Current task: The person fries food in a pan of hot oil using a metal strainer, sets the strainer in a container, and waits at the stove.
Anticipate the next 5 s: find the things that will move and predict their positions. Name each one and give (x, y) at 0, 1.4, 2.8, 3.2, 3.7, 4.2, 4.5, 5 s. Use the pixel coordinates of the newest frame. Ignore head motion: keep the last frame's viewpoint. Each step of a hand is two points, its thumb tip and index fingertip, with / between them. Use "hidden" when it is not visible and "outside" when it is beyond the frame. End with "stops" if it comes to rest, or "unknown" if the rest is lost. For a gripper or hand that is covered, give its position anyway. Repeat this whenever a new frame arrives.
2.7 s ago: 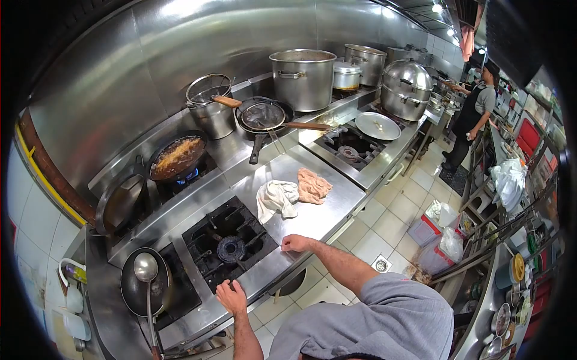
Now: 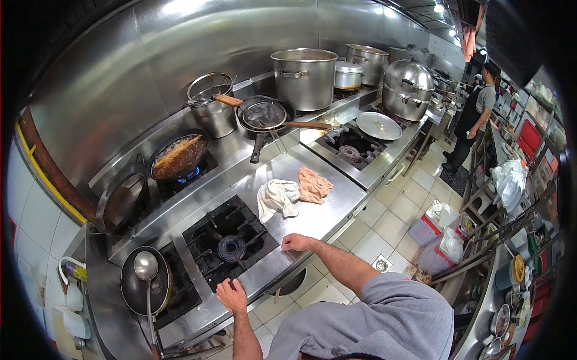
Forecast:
round mesh strainer with wire handle: (266, 116) (266, 116) (266, 116) (266, 116) (252, 121) (178, 123) (172, 128) (186, 138)
right hand: (282, 249)/(283, 249) (282, 249)/(284, 249) (290, 196)/(288, 201) (283, 139)/(278, 148) (280, 143)/(281, 145) (237, 157)/(230, 145) (221, 135)/(209, 129) (227, 131)/(218, 127)

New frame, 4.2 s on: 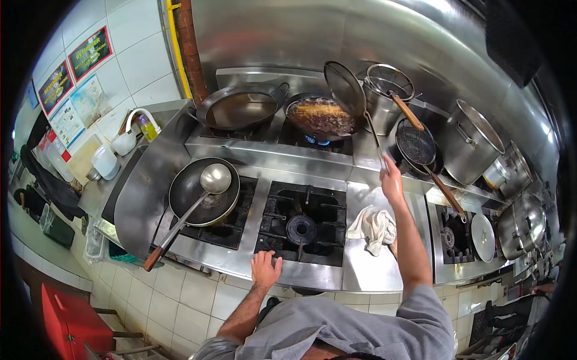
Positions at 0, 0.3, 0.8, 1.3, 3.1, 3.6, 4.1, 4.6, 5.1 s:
round mesh strainer with wire handle: (346, 90) (336, 89) (343, 109) (343, 105) (334, 103) (342, 95) (328, 105) (318, 111) (324, 114)
right hand: (383, 172)/(385, 156) (383, 140)/(376, 124) (394, 144)/(387, 131) (398, 151)/(393, 137) (366, 162)/(365, 149) (362, 164)/(366, 152) (351, 171)/(353, 159) (342, 155)/(340, 151) (357, 143)/(349, 149)

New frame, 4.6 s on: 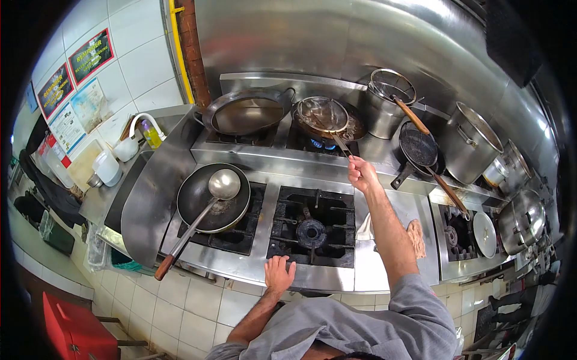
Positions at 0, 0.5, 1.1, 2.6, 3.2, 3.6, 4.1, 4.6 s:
right hand: (352, 159)/(350, 155) (367, 147)/(359, 153) (301, 347)/(288, 338) (369, 337)/(367, 336) outside (324, 355)/(324, 354) outside outside

